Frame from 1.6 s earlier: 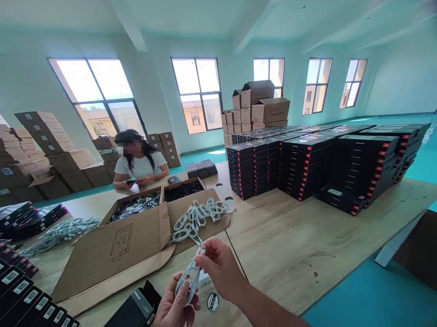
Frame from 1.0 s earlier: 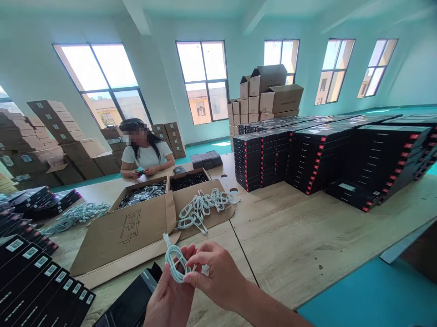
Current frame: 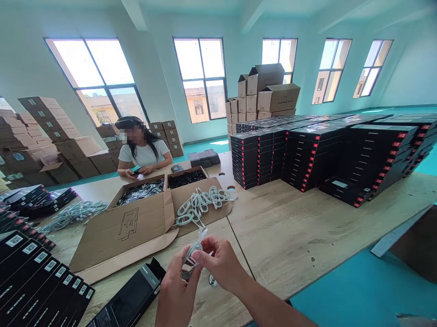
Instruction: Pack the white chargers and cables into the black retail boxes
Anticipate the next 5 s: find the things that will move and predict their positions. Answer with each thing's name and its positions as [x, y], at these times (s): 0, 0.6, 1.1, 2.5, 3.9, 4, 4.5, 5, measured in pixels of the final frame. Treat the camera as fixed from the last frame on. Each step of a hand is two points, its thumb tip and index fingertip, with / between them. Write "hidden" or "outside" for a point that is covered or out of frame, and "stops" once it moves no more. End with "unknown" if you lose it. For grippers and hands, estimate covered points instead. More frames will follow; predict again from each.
coiled white cable: [193, 253] [193, 258] [193, 262] [197, 264] [196, 263] [197, 262] [198, 267] [199, 273]
clear tray with white charger: [211, 270] [211, 270] [211, 270] hidden [188, 251] [188, 250] [190, 253] [191, 258]
left hand: [198, 259]/[190, 247] [198, 264]/[200, 259] [196, 264]/[201, 262] [203, 260]/[207, 267] [191, 261]/[189, 252] [192, 262]/[190, 252] [192, 266]/[192, 256] [196, 263]/[193, 260]
right hand: [194, 252]/[195, 257] [201, 240]/[197, 245] [204, 240]/[204, 235] [192, 237]/[189, 239] [196, 264]/[190, 244] [198, 263]/[189, 243] [206, 246]/[206, 229] [199, 266]/[197, 242]

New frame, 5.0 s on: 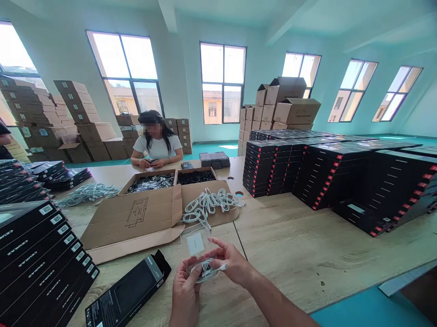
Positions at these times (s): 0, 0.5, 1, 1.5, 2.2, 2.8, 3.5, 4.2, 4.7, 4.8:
coiled white cable: [204, 271] [200, 262] [199, 263] [202, 260] [202, 267] [195, 271] [192, 277] [194, 287] [194, 285] [195, 281]
clear tray with white charger: [199, 254] [194, 250] [193, 250] [197, 247] [198, 250] [183, 256] [183, 260] [187, 269] [186, 266] [187, 264]
left hand: [203, 260]/[198, 256] [201, 261]/[192, 252] [202, 259]/[192, 249] [205, 263]/[193, 246] [206, 265]/[189, 241] [188, 255]/[179, 236] [187, 259]/[179, 240] [190, 264]/[186, 242] [186, 264]/[183, 241] [187, 262]/[184, 238]
right hand: [205, 264]/[204, 239] [211, 257]/[211, 253] [212, 256]/[208, 262] [215, 250]/[215, 249] [210, 251]/[207, 254] [201, 247]/[196, 245] [196, 253]/[189, 241] [199, 259]/[190, 250] [202, 274]/[189, 246] [205, 272]/[192, 242]

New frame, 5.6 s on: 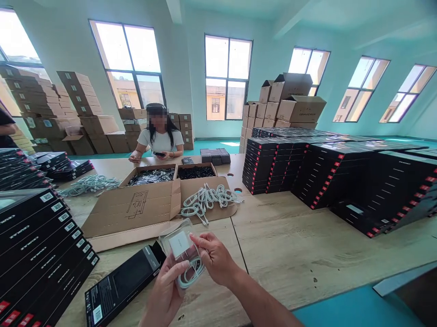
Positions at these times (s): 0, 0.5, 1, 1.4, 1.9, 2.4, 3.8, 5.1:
coiled white cable: [190, 272] [190, 273] [192, 258] [192, 264] [198, 283] [198, 252] hidden hidden
clear tray with white charger: [183, 255] [184, 254] [186, 246] [187, 252] [197, 262] [207, 237] [184, 215] hidden
black retail box: [122, 286] [122, 286] [122, 286] [122, 286] [122, 286] hidden [174, 238] [180, 256]
left hand: [188, 258]/[184, 237] [190, 258]/[187, 239] [191, 262]/[178, 244] [194, 272]/[187, 246] [195, 280]/[187, 246] unknown
right hand: [199, 249]/[187, 236] [197, 250]/[188, 236] [200, 259]/[199, 249] [195, 270]/[200, 255] [208, 248]/[204, 232] [216, 235]/[222, 222] [203, 212]/[198, 203] [192, 242]/[192, 233]

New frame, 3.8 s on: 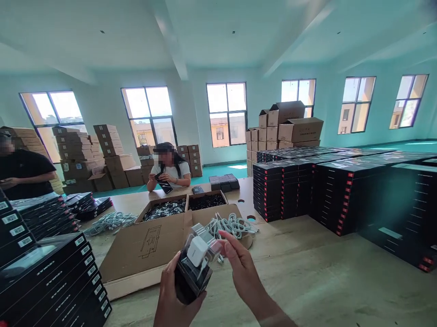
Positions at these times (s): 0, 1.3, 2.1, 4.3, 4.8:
black retail box: [191, 278] [199, 301] [201, 307] hidden hidden
black retail box: [399, 240] [399, 240] [399, 240] [391, 224] [339, 245]
left hand: [196, 284]/[179, 253] [185, 295]/[184, 282] [183, 296]/[189, 289] unknown
right hand: [219, 247]/[213, 236] [210, 283]/[210, 271] [205, 290]/[202, 289] [378, 230]/[374, 215] [348, 260]/[344, 247]

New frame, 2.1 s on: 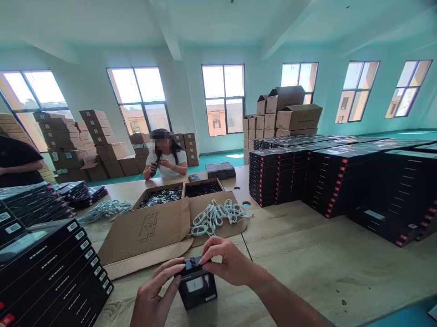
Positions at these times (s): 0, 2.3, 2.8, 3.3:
black retail box: [382, 221] [380, 204] [329, 221] [201, 277]
right hand: [200, 269]/[197, 269] [363, 213]/[361, 200] [334, 240]/[331, 228] [211, 308]/[208, 270]

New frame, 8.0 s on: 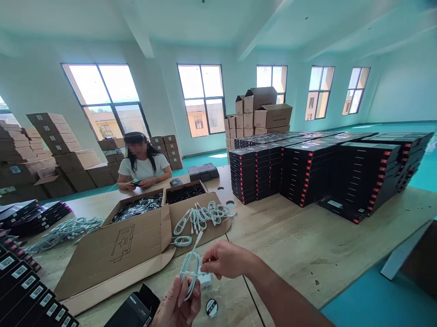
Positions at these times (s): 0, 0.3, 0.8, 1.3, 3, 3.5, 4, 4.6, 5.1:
clear tray with white charger: [208, 290] [208, 290] [208, 290] [208, 290] [208, 290] [208, 290] [208, 290] [194, 265] [175, 275]
coiled white cable: [189, 272] [194, 267] [194, 270] [192, 271] [195, 280] [203, 279] [212, 262] [203, 279] [199, 291]
left hand: [181, 275]/[183, 303] [201, 274]/[196, 284] [203, 276]/[197, 276] [203, 278]/[197, 280] unknown
right hand: [203, 264]/[205, 273] [197, 245]/[195, 250] [205, 267]/[209, 278] [190, 267]/[184, 261] [191, 267]/[194, 270] [195, 269]/[187, 258] [212, 231]/[211, 251] [203, 255]/[197, 249] [215, 287]/[202, 254]

